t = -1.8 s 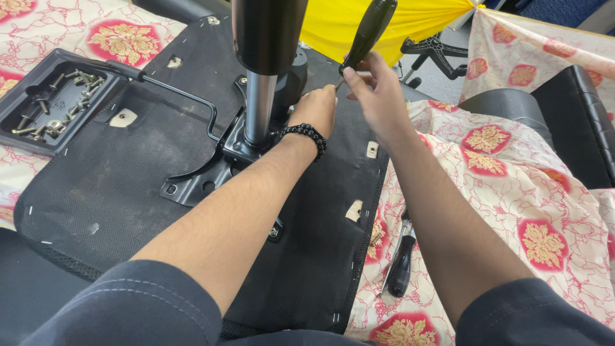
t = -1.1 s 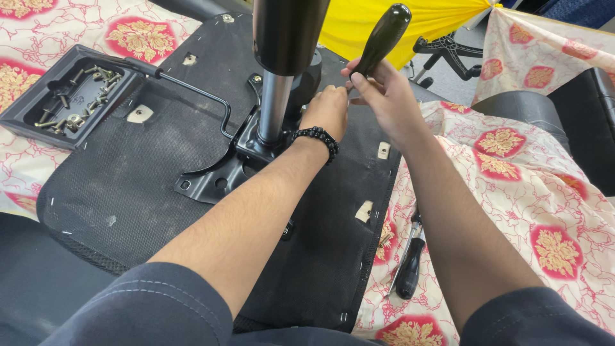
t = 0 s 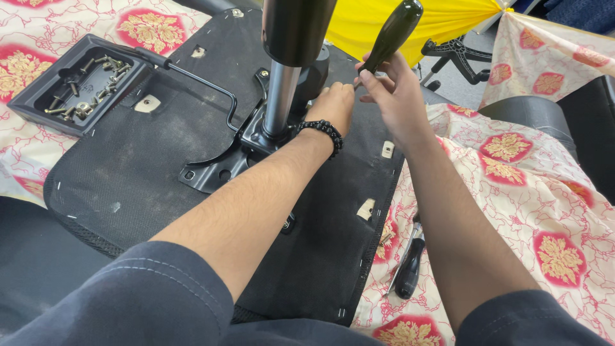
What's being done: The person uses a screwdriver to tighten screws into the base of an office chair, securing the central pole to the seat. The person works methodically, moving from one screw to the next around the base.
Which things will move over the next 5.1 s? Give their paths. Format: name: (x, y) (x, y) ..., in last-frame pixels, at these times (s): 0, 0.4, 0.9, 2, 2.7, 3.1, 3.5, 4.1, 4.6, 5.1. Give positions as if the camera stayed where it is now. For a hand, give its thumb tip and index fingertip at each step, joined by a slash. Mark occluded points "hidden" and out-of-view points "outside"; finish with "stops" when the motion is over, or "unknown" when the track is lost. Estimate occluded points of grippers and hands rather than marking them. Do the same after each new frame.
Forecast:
left hand: (344, 109)/(348, 97) (342, 109)/(346, 98) (340, 107)/(343, 97) (348, 105)/(346, 100) (348, 106)/(350, 97) (345, 107)/(347, 99) (346, 109)/(346, 103) (341, 121)/(340, 113) (351, 109)/(347, 103) (353, 101)/(347, 104)
right hand: (363, 76)/(370, 55) (357, 64)/(371, 39) (351, 60)/(370, 46) (357, 64)/(379, 50) (361, 66)/(378, 45) (365, 82)/(357, 67) (361, 70)/(379, 45) (361, 63)/(377, 44) (364, 66)/(385, 38) (373, 70)/(379, 46)

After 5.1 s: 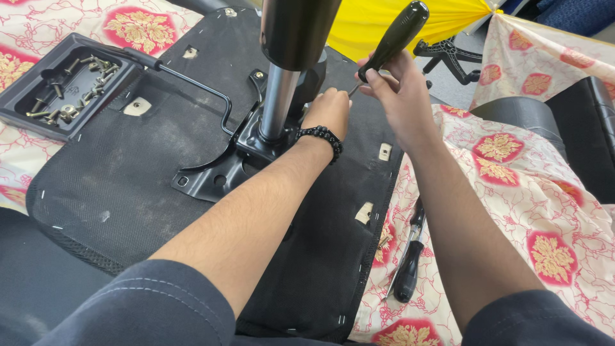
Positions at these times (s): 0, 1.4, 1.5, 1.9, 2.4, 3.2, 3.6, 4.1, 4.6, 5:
left hand: (350, 103)/(343, 105) (342, 106)/(344, 99) (341, 108)/(343, 99) (346, 105)/(344, 98) (350, 108)/(346, 101) (341, 109)/(343, 99) (348, 108)/(345, 98) (349, 108)/(345, 100) (347, 110)/(346, 101) (339, 110)/(339, 101)
right hand: (371, 73)/(376, 48) (351, 66)/(373, 59) (355, 66)/(372, 54) (353, 68)/(372, 60) (359, 72)/(380, 50) (353, 68)/(373, 52) (358, 70)/(381, 50) (359, 70)/(373, 56) (357, 72)/(375, 52) (356, 74)/(366, 52)

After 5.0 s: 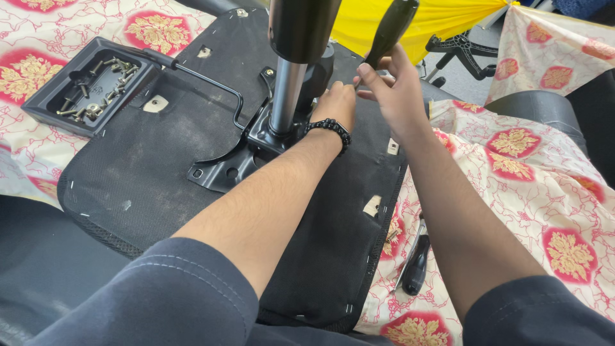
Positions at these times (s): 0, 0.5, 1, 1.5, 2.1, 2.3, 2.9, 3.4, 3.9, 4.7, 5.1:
large black-handled screwdriver: (381, 44) (393, 50) (385, 52) (383, 42) (382, 44) (389, 46) (389, 44) (386, 45) (388, 45) (379, 44) (390, 49)
left hand: (347, 105)/(347, 96) (346, 135)/(340, 119) (354, 129)/(347, 113) (350, 97)/(352, 91) (349, 102)/(350, 92) (349, 101)/(350, 92) (346, 103)/(349, 93) (347, 105)/(349, 94) (344, 106)/(349, 95) (344, 119)/(338, 106) (352, 109)/(346, 99)
right hand: (363, 67)/(373, 46) (380, 62)/(384, 46) (363, 63)/(389, 42) (368, 74)/(371, 55) (372, 65)/(378, 43) (369, 64)/(380, 53) (367, 61)/(380, 53) (362, 68)/(368, 51) (366, 69)/(371, 51) (359, 62)/(379, 48) (358, 62)/(379, 43)

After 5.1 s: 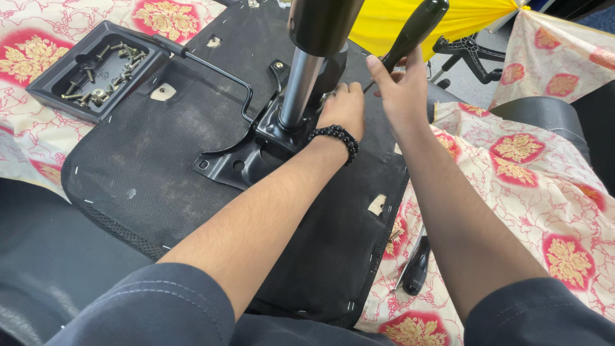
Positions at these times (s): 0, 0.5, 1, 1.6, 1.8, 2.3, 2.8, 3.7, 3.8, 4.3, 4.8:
left hand: (360, 107)/(354, 97) (365, 95)/(359, 92) (368, 95)/(362, 90) (357, 98)/(361, 87) (356, 100)/(359, 88) (360, 101)/(358, 90) (357, 103)/(357, 92) (353, 102)/(356, 92) (353, 101)/(356, 91) (361, 98)/(355, 91) (360, 99)/(357, 92)
right hand: (370, 59)/(391, 41) (381, 70)/(391, 47) (382, 60)/(401, 37) (371, 63)/(385, 50) (368, 62)/(387, 48) (376, 62)/(392, 40) (377, 66)/(390, 47) (379, 67)/(386, 47) (380, 67)/(383, 48) (380, 68)/(388, 49) (385, 63)/(388, 43)

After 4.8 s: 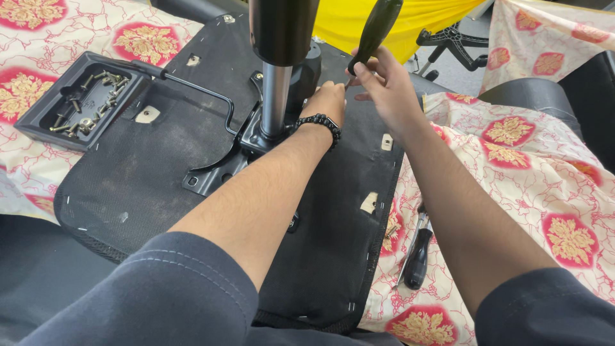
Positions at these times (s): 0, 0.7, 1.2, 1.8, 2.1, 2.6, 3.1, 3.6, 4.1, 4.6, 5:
large black-handled screwdriver: (369, 44) (373, 49) (376, 46) (378, 48) (373, 44) (377, 46) (376, 45) (386, 52) (375, 45) stops
left hand: (344, 103)/(340, 97) (333, 125)/(329, 116) (341, 105)/(339, 99) (347, 97)/(341, 98) (351, 98)/(342, 97) (340, 104)/(342, 95) (340, 105)/(341, 97) (340, 105)/(342, 100) (345, 98)/(340, 91) stops
right hand: (360, 67)/(361, 47) (356, 66)/(362, 49) (349, 66)/(358, 52) (354, 67)/(370, 43) (354, 69)/(362, 44) (360, 68)/(357, 52) (353, 71)/(364, 47) (356, 70)/(372, 45) (349, 65)/(368, 37) (347, 65)/(364, 34) (354, 73)/(364, 47)

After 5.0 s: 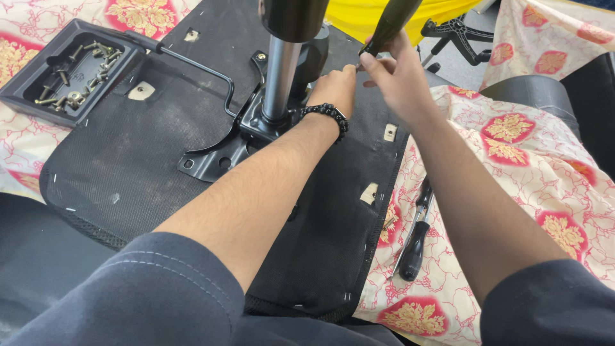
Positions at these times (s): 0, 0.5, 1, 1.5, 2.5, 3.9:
left hand: (350, 83)/(348, 78) (343, 91)/(345, 83) (343, 93)/(344, 84) (343, 95)/(345, 84) (341, 114)/(336, 106) (344, 88)/(343, 90)
right hand: (366, 58)/(378, 30) (363, 60)/(367, 41) (366, 58)/(369, 38) (366, 61)/(373, 34) (360, 50)/(365, 41) (364, 49)/(370, 31)

